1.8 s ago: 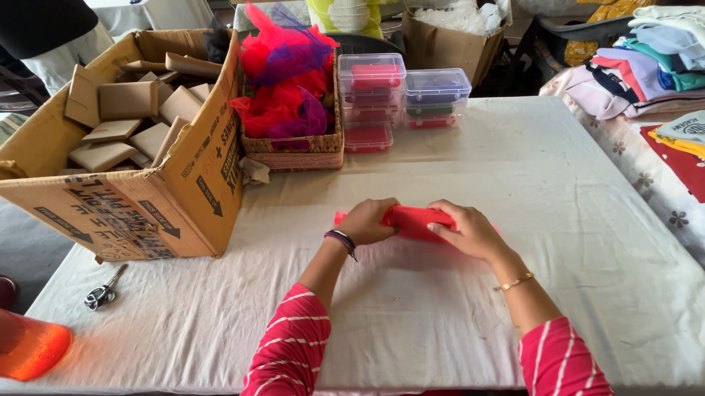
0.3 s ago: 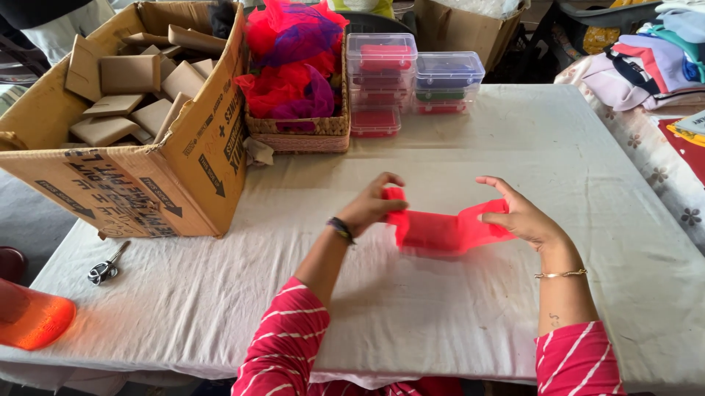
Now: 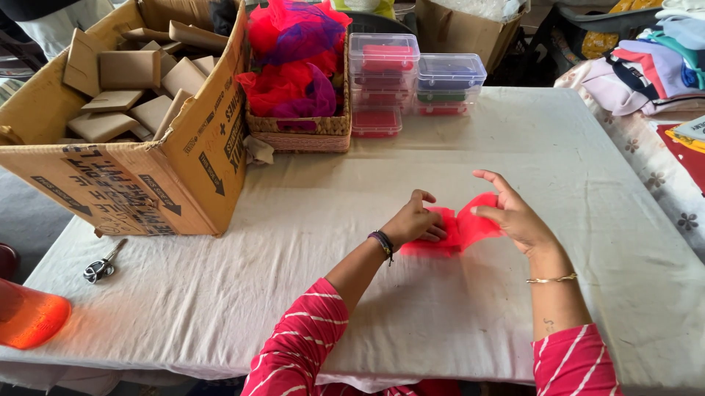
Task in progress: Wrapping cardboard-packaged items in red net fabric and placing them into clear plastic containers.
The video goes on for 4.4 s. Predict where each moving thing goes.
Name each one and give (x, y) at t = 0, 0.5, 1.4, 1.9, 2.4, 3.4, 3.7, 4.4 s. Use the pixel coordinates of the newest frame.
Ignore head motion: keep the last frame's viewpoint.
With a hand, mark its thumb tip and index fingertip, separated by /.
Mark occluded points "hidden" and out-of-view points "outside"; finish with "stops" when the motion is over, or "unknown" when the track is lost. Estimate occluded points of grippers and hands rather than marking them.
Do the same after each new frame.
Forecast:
red net fabric: (454, 228) (424, 230) (429, 234) (456, 189) (419, 194) (408, 206) (407, 205) (370, 184)
left hand: (442, 222)/(436, 202) (417, 186)/(403, 179) (417, 218)/(406, 211) (421, 182)/(421, 202) (407, 199)/(409, 190) (397, 200)/(391, 188) (394, 197)/(389, 185) (361, 179)/(353, 165)
right hand: (475, 212)/(473, 175) (437, 208)/(443, 173) (438, 238)/(439, 217) (456, 205)/(466, 188) (436, 241)/(432, 208) (564, 377)/(579, 366) (570, 383)/(587, 361) (607, 334)/(591, 288)

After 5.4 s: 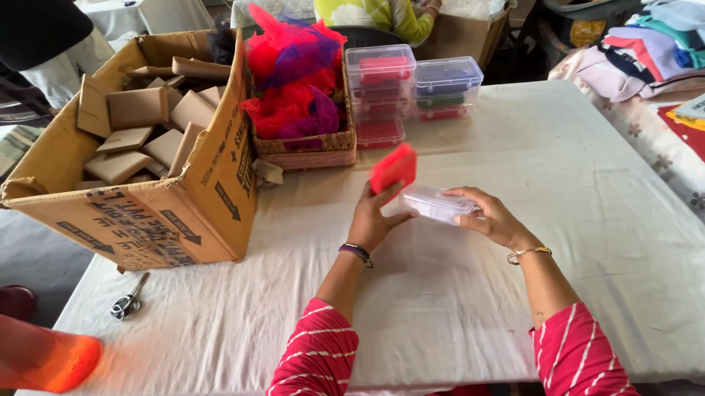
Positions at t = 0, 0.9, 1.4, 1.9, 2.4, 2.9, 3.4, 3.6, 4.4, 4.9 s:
red net fabric: (394, 169) (350, 160) (426, 205) (426, 218) (422, 227) (424, 224) (425, 223) (423, 220) (417, 216) (416, 212)
clear plastic container: (438, 205) (426, 220) (427, 209) (425, 215) (422, 224) (424, 223) (425, 222) (423, 219) (417, 216) (416, 213)
small white rag: (268, 173) (268, 173) (268, 173) (268, 173) (268, 173) (268, 173) (268, 173) (268, 173) (332, 178) (469, 197)
left hand: (408, 207)/(396, 180) (360, 176)/(359, 174) (415, 204)/(410, 180) (411, 220)/(400, 202) (376, 190)/(394, 197) (413, 248)/(412, 218) (409, 247)/(409, 217) (406, 246)/(401, 222) (348, 196)/(348, 193) (404, 242)/(387, 185)
right hand: (456, 221)/(447, 193) (441, 249)/(440, 177) (437, 250)/(455, 167) (440, 250)/(434, 191) (459, 228)/(449, 184) (444, 252)/(428, 210) (444, 245)/(428, 209) (441, 243)/(425, 208) (431, 219)/(430, 191) (458, 190)/(451, 187)

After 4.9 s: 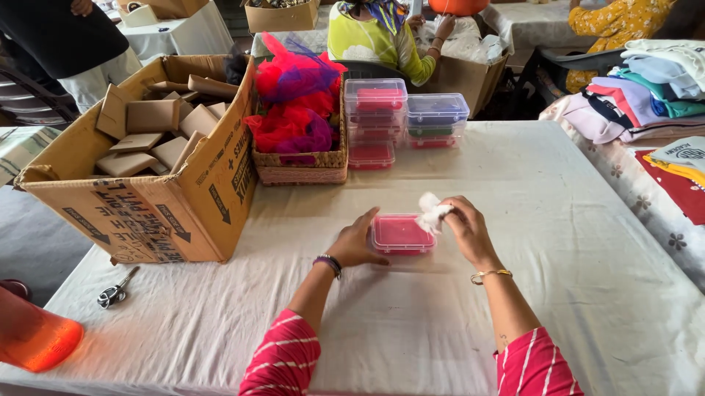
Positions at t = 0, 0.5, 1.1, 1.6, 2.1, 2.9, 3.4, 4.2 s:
red net fabric: (402, 234) (414, 234) (395, 239) (388, 240) (417, 233) (387, 244) (397, 248) (426, 248)
clear plastic container: (402, 234) (409, 236) (399, 239) (398, 238) (413, 235) (393, 243) (399, 244) (427, 247)
small white rag: (432, 212) (387, 227) (397, 225) (383, 233) (367, 231) (385, 231) (384, 229) (425, 219)
left hand: (389, 262)/(377, 207) (392, 267)/(376, 221) (394, 268)/(377, 219) (398, 268)/(379, 220) (394, 254)/(381, 222) (400, 266)/(381, 220) (399, 246)/(371, 210) (414, 262)/(394, 213)
right hand: (442, 216)/(435, 212) (395, 249)/(388, 229) (416, 237)/(412, 210) (403, 244)/(396, 219) (386, 250)/(382, 227) (393, 239)/(395, 214) (402, 233)/(402, 210) (438, 213)/(445, 226)

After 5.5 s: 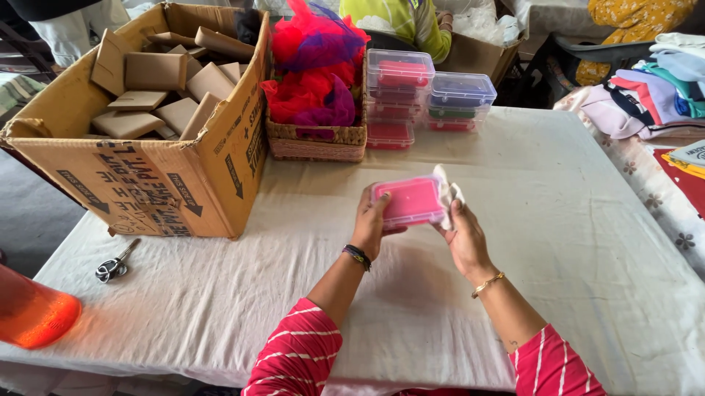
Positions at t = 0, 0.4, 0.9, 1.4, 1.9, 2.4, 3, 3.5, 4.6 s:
red net fabric: (409, 201) (431, 218) (434, 213) (388, 190) (445, 222) (413, 200) (436, 218) (403, 202) (440, 181)
clear plastic container: (409, 202) (431, 219) (434, 213) (388, 190) (445, 222) (413, 200) (436, 218) (403, 202) (443, 181)
small white rag: (446, 196) (456, 182) (461, 180) (421, 205) (461, 187) (440, 223) (475, 209) (422, 238) (410, 273)
left hand: (389, 193)/(387, 184) (407, 204)/(406, 194) (425, 218)/(408, 202) (381, 191)/(379, 183) (435, 217)/(430, 205) (402, 196)/(393, 182) (424, 211)/(413, 191) (392, 194)/(380, 178) (415, 230)/(411, 205)
right hand: (460, 200)/(445, 186) (478, 191)/(458, 182) (477, 193)/(458, 181) (436, 213)/(414, 206) (479, 196)/(459, 180) (442, 215)/(424, 211) (471, 204)/(447, 192) (429, 222)/(408, 226) (450, 199)/(447, 176)

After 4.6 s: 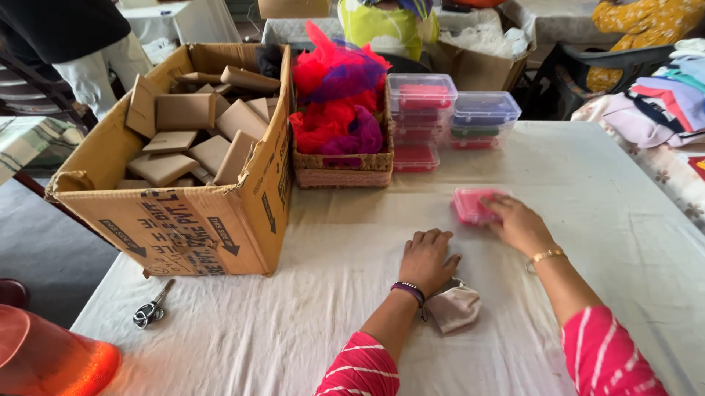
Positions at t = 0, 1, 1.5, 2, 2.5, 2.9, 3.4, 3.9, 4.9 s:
red net fabric: (477, 206) (463, 162) stops
clear plastic container: (480, 206) (463, 162) stops
small white rag: (454, 307) (454, 307) (430, 283) (427, 303) (426, 306) (427, 302) (424, 310) (469, 245) (469, 255)
small flat cardboard box: (162, 168) (162, 168) (162, 168) hidden hidden hidden (163, 73) (442, 270) (490, 257)
left hand: (457, 259)/(450, 233) (451, 254)/(448, 235) (388, 194)/(388, 181) (205, 169)/(201, 152) (171, 169)/(172, 154) (225, 181)/(211, 143) (214, 138)/(166, 97) (427, 296)/(427, 228) (443, 236)/(486, 232)
right hand: (488, 223)/(483, 200) (451, 192)/(461, 162) (428, 312)/(406, 275) (429, 313)/(412, 290) (426, 320)/(409, 298) (426, 314)/(410, 294) (442, 344)/(413, 295) (485, 260)/(476, 246) (465, 268)/(459, 245)

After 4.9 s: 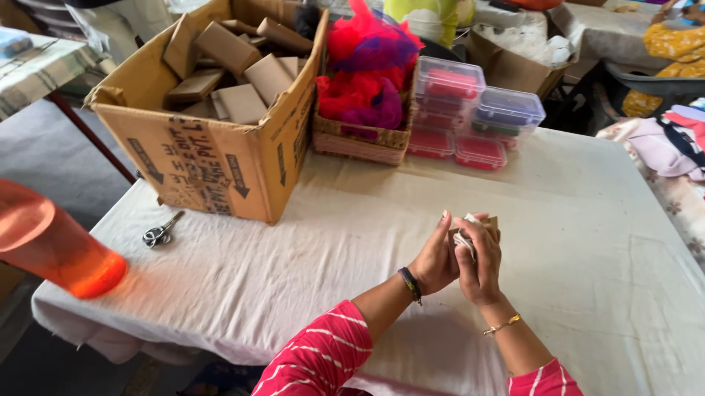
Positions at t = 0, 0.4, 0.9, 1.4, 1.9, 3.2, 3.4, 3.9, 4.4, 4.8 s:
small white rag: (465, 234) (485, 229) (450, 214) (450, 222) (418, 220) (440, 204) stops
small flat cardboard box: (483, 233) (466, 251) (442, 242) (444, 236) (414, 208) (426, 230) (437, 230) (439, 240) (440, 241) (444, 237)
left hand: (444, 211)/(485, 215) (463, 230)/(487, 223) (443, 222)/(451, 204) (429, 214)/(451, 220) (400, 203)/(411, 194) (405, 201)/(434, 209) (431, 211)/(446, 202) (433, 214)/(453, 213) (432, 211)/(450, 214) (438, 213)/(452, 210)
right hand: (458, 241)/(457, 220) (479, 223)/(478, 205) (457, 217)/(457, 202) (447, 214)/(446, 202) (420, 223)/(417, 196) (439, 219)/(434, 205) (447, 211)/(447, 195) (449, 215)/(449, 203) stops

